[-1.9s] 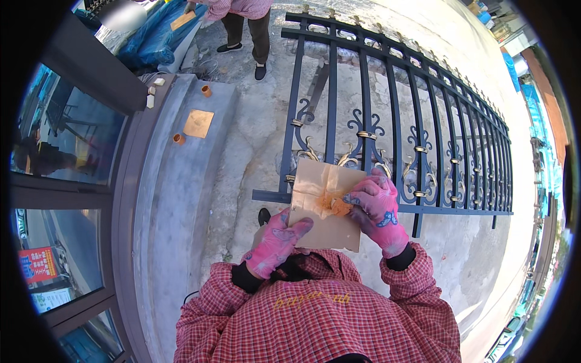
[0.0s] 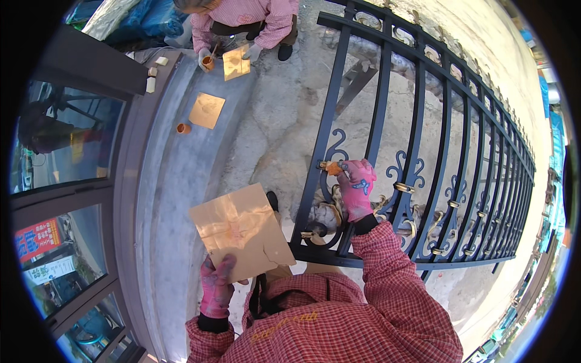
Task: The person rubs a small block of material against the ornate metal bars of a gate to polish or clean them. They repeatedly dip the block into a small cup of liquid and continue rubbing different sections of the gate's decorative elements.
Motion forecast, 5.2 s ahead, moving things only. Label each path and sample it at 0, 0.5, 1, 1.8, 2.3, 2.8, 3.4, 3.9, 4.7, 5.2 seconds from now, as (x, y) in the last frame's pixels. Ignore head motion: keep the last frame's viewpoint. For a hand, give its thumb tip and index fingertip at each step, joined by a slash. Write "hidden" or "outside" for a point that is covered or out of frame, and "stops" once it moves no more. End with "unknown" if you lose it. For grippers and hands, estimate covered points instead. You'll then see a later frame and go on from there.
paint-smeared cardboard sheet: (241, 232) (240, 233) (239, 233) (286, 226) (300, 230) (287, 230) (257, 240) (252, 243) (251, 244) (280, 241)
small orange-stained sponge: (334, 168) (329, 164) (337, 171) (337, 200) (317, 217) (352, 189) (338, 179) (336, 187) (339, 193) (307, 230)
left hand: (232, 262)/(230, 255) (230, 260)/(229, 253) (229, 260)/(229, 252) (273, 249)/(273, 241) (289, 252)/(291, 241) (274, 253)/(274, 243) (247, 263)/(248, 254) (243, 267)/(242, 257) (242, 267)/(242, 258) (272, 264)/(273, 254)
right hand: (343, 174)/(343, 166) (338, 170)/(336, 160) (344, 176)/(344, 168) (337, 210)/(335, 188) (326, 228)/(321, 212) (355, 200)/(355, 185) (343, 187)/(339, 177) (344, 189)/(340, 181) (348, 196)/(343, 187) (313, 239)/(309, 225)

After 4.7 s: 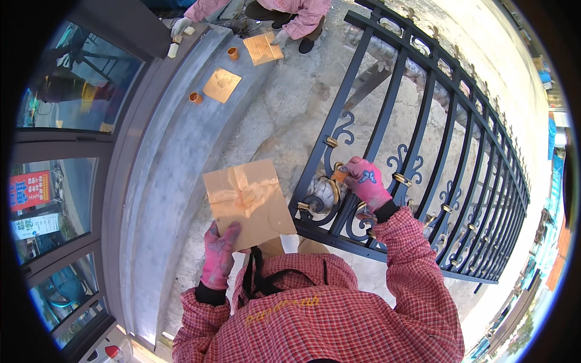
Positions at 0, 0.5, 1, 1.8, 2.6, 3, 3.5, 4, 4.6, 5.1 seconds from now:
paint-smeared cardboard sheet: (248, 203) (278, 204) (259, 210) (247, 209) (251, 209) (253, 211) (284, 213) (269, 221) (265, 225) (262, 221)
small orange-stained sponge: (340, 175) (307, 195) (350, 173) (327, 187) (339, 186) (324, 183) (287, 206) (343, 185) (331, 182) (340, 193)
left hand: (235, 225)/(236, 218) (266, 226)/(268, 217) (249, 228)/(249, 222) (236, 228)/(238, 222) (241, 228)/(243, 223) (242, 231)/(244, 224) (273, 235)/(274, 224) (261, 240)/(262, 234) (258, 242)/(261, 240) (253, 238)/(255, 234)
right hand: (348, 180)/(345, 169) (312, 205)/(310, 190) (355, 182)/(354, 169) (332, 191)/(332, 184) (346, 193)/(344, 184) (332, 188)/(327, 178) (299, 213)/(294, 199) (349, 190)/(345, 180) (340, 182)/(334, 176) (350, 196)/(344, 187)

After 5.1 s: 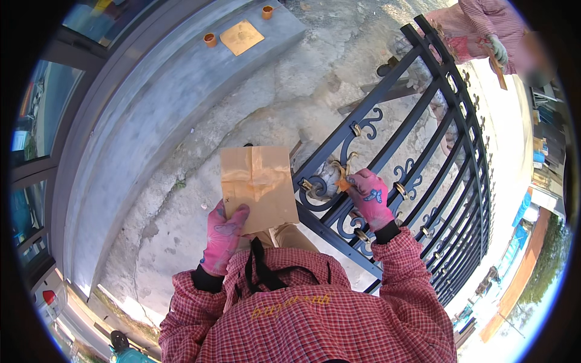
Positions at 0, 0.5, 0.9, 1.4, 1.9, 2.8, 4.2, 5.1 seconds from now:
paint-smeared cardboard sheet: (259, 188) (256, 188) (254, 189) (248, 190) (246, 195) (275, 204) (259, 119) (260, 132)
small orange-stained sponge: (343, 183) (343, 179) (359, 172) (312, 192) (311, 194) (292, 212) (311, 192) (303, 171)
right hand: (352, 190)/(350, 179) (349, 187)/(349, 176) (360, 183)/(361, 170) (318, 198)/(316, 191) (317, 197)/(314, 192) (292, 222)/(299, 206) (306, 192)/(304, 194) (296, 179)/(300, 171)

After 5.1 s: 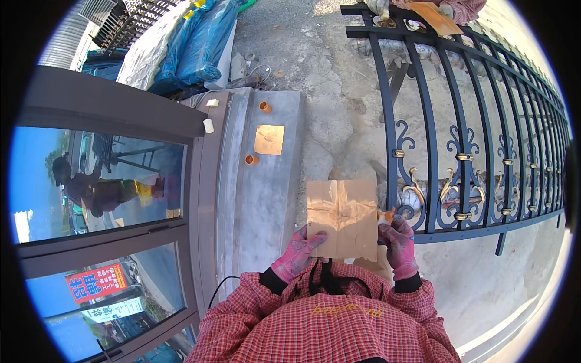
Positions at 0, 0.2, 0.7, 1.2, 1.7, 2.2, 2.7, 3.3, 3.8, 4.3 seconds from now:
paint-smeared cardboard sheet: (342, 219) (335, 229) (246, 231) (250, 206) (278, 203) (289, 202) (294, 201) stops
small orange-stained sponge: (387, 216) (360, 211) (289, 198) (394, 222) (396, 222) (403, 221) (400, 220) (424, 209) (441, 201) (438, 189)
left hand: (323, 234)/(326, 229) (319, 246)/(322, 236) (236, 250)/(243, 241) (234, 223)/(239, 212) (260, 220)/(261, 207) (272, 220)/(271, 206) (275, 218)/(274, 203) (281, 220)/(281, 208) (276, 219)/(273, 209) (282, 221)/(277, 209)
right hand: (385, 225)/(384, 217) (353, 224)/(348, 216) (292, 202)/(290, 199) (393, 226)/(394, 223) (398, 232)/(401, 223) (404, 229)/(407, 223) (402, 227)/(404, 222) (421, 215)/(426, 209) (438, 206)/(442, 200) (440, 193)/(443, 192)

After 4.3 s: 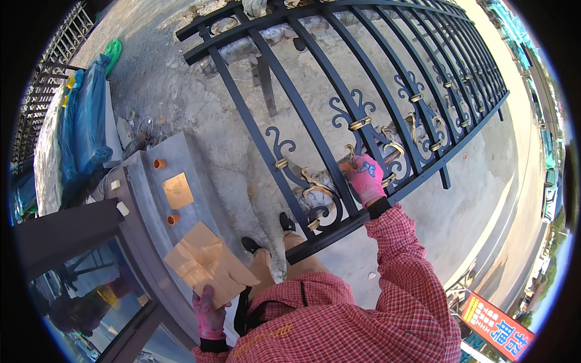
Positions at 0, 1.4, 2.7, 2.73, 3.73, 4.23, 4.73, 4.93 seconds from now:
paint-smeared cardboard sheet: (209, 263) (215, 255) (241, 258) (248, 260) (380, 327) (399, 317) (399, 315) (397, 312)
small orange-stained sponge: (346, 166) (360, 164) (382, 181) (379, 182) (357, 173) (372, 171) (387, 164) (378, 171)
left hand: (207, 288)/(201, 275) (210, 278)/(207, 267) (242, 284)/(237, 272) (250, 287)/(245, 275) (396, 332)/(389, 327) (416, 321)/(406, 318) (416, 317)/(407, 315) (414, 316)/(404, 313)
right hand: (350, 169)/(353, 167) (362, 169)/(364, 169) (385, 184)/(383, 177) (383, 184)/(382, 177) (374, 171)/(367, 173) (379, 170)/(373, 168) (391, 162)/(383, 164) (386, 168)/(380, 169)

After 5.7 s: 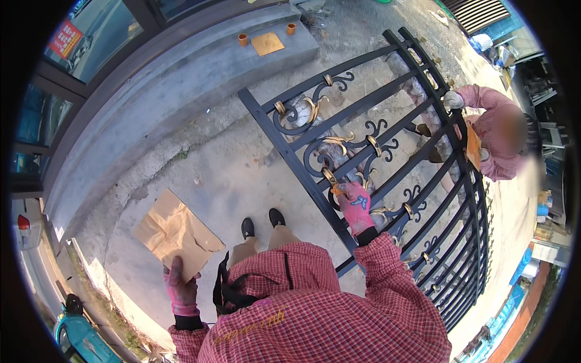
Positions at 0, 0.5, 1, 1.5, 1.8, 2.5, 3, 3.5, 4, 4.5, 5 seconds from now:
paint-smeared cardboard sheet: (178, 234) (173, 209) (133, 137) (153, 75) (162, 55) (195, 43) (209, 48) (208, 49) (218, 34) (239, 27) (245, 27)
small orange-stained sponge: (338, 190) (323, 154) (246, 77) (246, 41) (248, 28) (265, 27) (274, 22) stops
small cup of gold paint: (243, 40) (243, 40) (243, 40) (243, 40) (243, 40) (243, 40) (243, 40) (246, 41) (253, 21) (246, 7) (245, 8)
left hand: (173, 258)/(175, 248) (167, 233)/(167, 223) (123, 154)/(128, 150) (139, 84)/(144, 86) (147, 61)/(153, 66) (184, 40)/(187, 48) (198, 44)/(202, 50) (198, 46)/(201, 51) (208, 33)/(211, 39) (228, 29)/(231, 32) (233, 30)/(236, 33)
right hand: (340, 194)/(338, 187) (325, 165)/(329, 155) (264, 93)/(270, 90) (256, 59)/(260, 59) (254, 47)/(258, 48) (268, 40)/(271, 42) (256, 51)/(260, 46) (243, 49)/(249, 42) (250, 33)/(258, 20) (246, 20)/(254, 7) (247, 20)/(253, 7)

